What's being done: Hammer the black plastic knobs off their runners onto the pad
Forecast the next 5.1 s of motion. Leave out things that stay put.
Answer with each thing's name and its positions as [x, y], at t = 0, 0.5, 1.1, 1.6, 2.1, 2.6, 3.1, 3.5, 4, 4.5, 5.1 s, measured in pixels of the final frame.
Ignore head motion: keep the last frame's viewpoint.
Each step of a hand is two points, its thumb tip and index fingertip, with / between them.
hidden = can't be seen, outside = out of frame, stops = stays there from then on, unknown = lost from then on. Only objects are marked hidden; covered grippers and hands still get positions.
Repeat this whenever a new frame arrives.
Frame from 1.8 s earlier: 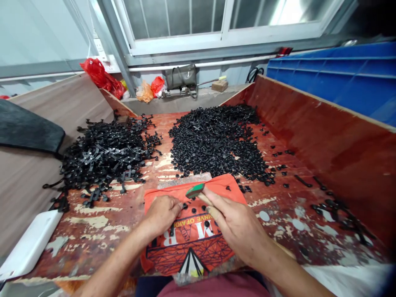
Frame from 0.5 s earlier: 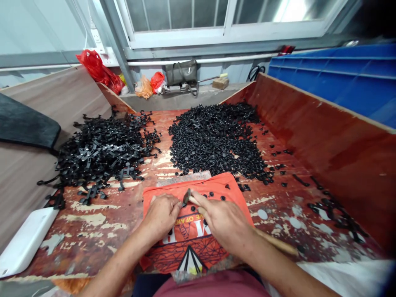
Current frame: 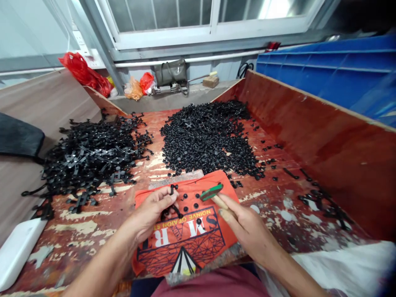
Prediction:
green-headed hammer with wooden handle: [222, 205] [216, 209] [223, 213] [222, 214] [206, 215] [206, 211] [200, 214] [204, 209] [199, 207] [198, 210] [231, 211]
black cross-shaped plastic runner: [171, 204] [167, 200] [169, 200] [170, 200] [170, 200] [170, 201] [172, 200] [168, 203] [183, 210] [184, 214] [177, 193]
left hand: [181, 196]/[179, 197] [182, 204]/[172, 198] [180, 202]/[173, 201] [181, 201]/[174, 200] [181, 201]/[175, 200] [181, 202]/[176, 200] [181, 201]/[177, 200] [178, 197]/[176, 196] [186, 202]/[182, 198] [188, 210]/[189, 201] [185, 190]/[179, 189]
right hand: [222, 208]/[211, 193] [213, 213]/[205, 206] [223, 218]/[212, 206] [223, 219]/[211, 206] [207, 219]/[195, 201] [210, 214]/[196, 199] [206, 216]/[195, 197] [207, 212]/[196, 195] [192, 220]/[191, 215] [194, 216]/[185, 213] [230, 216]/[220, 201]

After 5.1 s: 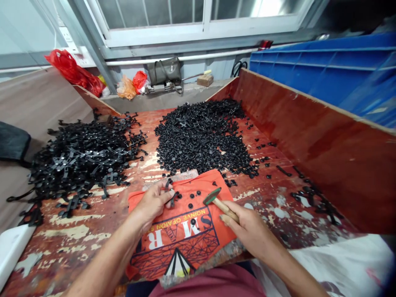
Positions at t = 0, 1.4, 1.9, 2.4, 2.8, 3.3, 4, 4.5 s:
green-headed hammer with wooden handle: [225, 210] [208, 202] [196, 200] [204, 188] [202, 194] [205, 196] [193, 203] [219, 203]
black cross-shaped plastic runner: [171, 194] [172, 196] [171, 196] [171, 193] [172, 192] [162, 204] [120, 217] [165, 212]
left hand: [179, 190]/[173, 189] [182, 194]/[172, 192] [181, 194]/[172, 191] [178, 191]/[171, 189] [178, 190]/[171, 189] [171, 200]/[162, 201] [129, 213]/[124, 211] [174, 208]/[167, 207]
right hand: [224, 215]/[214, 201] [208, 203]/[196, 193] [197, 203]/[186, 188] [202, 191]/[194, 174] [202, 197]/[192, 182] [204, 200]/[193, 189] [173, 205]/[175, 206] [219, 206]/[211, 202]

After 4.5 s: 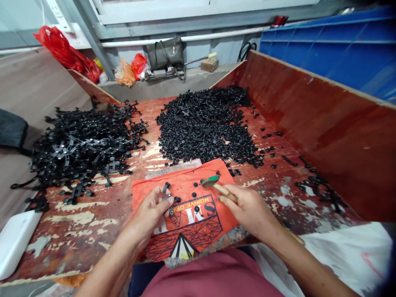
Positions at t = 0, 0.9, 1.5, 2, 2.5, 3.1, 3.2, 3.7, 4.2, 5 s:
green-headed hammer with wooden handle: [223, 191] [199, 199] [194, 202] [206, 189] [197, 192] [234, 198] [233, 199] [214, 200] [213, 199] [214, 204]
black cross-shaped plastic runner: [169, 200] [172, 201] [172, 200] [190, 195] [184, 198] stops
left hand: [177, 196]/[170, 196] [180, 198]/[173, 195] [177, 198]/[173, 197] [198, 193]/[192, 189] [193, 199]/[190, 197] [189, 193]/[187, 201] stops
right hand: [223, 195]/[215, 190] [202, 203]/[187, 185] [195, 207]/[183, 191] [201, 198]/[197, 193] [197, 199]/[202, 205] [233, 202]/[222, 188] [230, 202]/[218, 190] [217, 203]/[204, 186] stops

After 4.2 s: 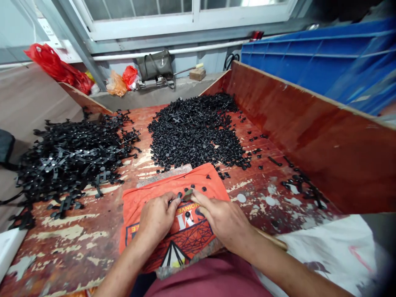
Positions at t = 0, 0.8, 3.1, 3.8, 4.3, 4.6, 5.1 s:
green-headed hammer with wooden handle: [202, 204] [202, 209] hidden [221, 191] [204, 207] [213, 201] [212, 199]
black cross-shaped plastic runner: hidden hidden [181, 140] [194, 195] [189, 208] stops
left hand: [178, 199]/[179, 206] [177, 200]/[178, 206] [182, 135]/[178, 142] [187, 198]/[186, 189] [191, 203]/[194, 196] [162, 194]/[168, 185] [182, 191]/[189, 188]

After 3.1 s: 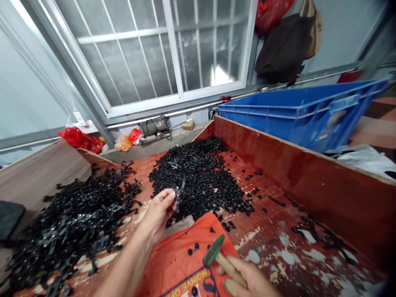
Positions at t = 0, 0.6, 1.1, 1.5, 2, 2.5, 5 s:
green-headed hammer with wooden handle: hidden [222, 255] [209, 279] [217, 269] [214, 268] [223, 270] [225, 272]
black cross-shaped plastic runner: [178, 196] [195, 264] [192, 282] [189, 282] [190, 282] [179, 276] hidden
left hand: [178, 192]/[176, 197] [188, 270]/[186, 256] [194, 276]/[196, 263] [162, 266]/[168, 250] [180, 263]/[188, 255] [174, 250]/[177, 249] unknown

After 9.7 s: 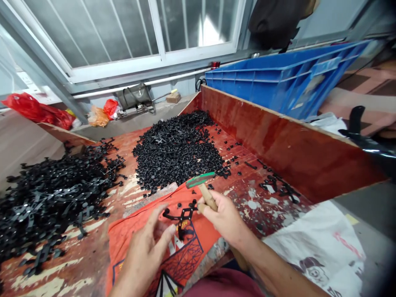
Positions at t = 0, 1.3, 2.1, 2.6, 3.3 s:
green-headed hammer with wooden handle: [210, 200] [205, 230] [196, 199] [193, 200] [204, 216]
black cross-shaped plastic runner: [183, 218] [173, 207] [172, 208] [154, 206] [156, 216]
left hand: [177, 225]/[171, 204] [179, 203]/[175, 205] [179, 202]/[174, 202] [163, 205]/[157, 197] [163, 214]/[157, 210]
right hand: [200, 207]/[200, 209] [207, 235]/[205, 238] [194, 205]/[184, 193] [194, 202]/[192, 204] [205, 218]/[194, 208]

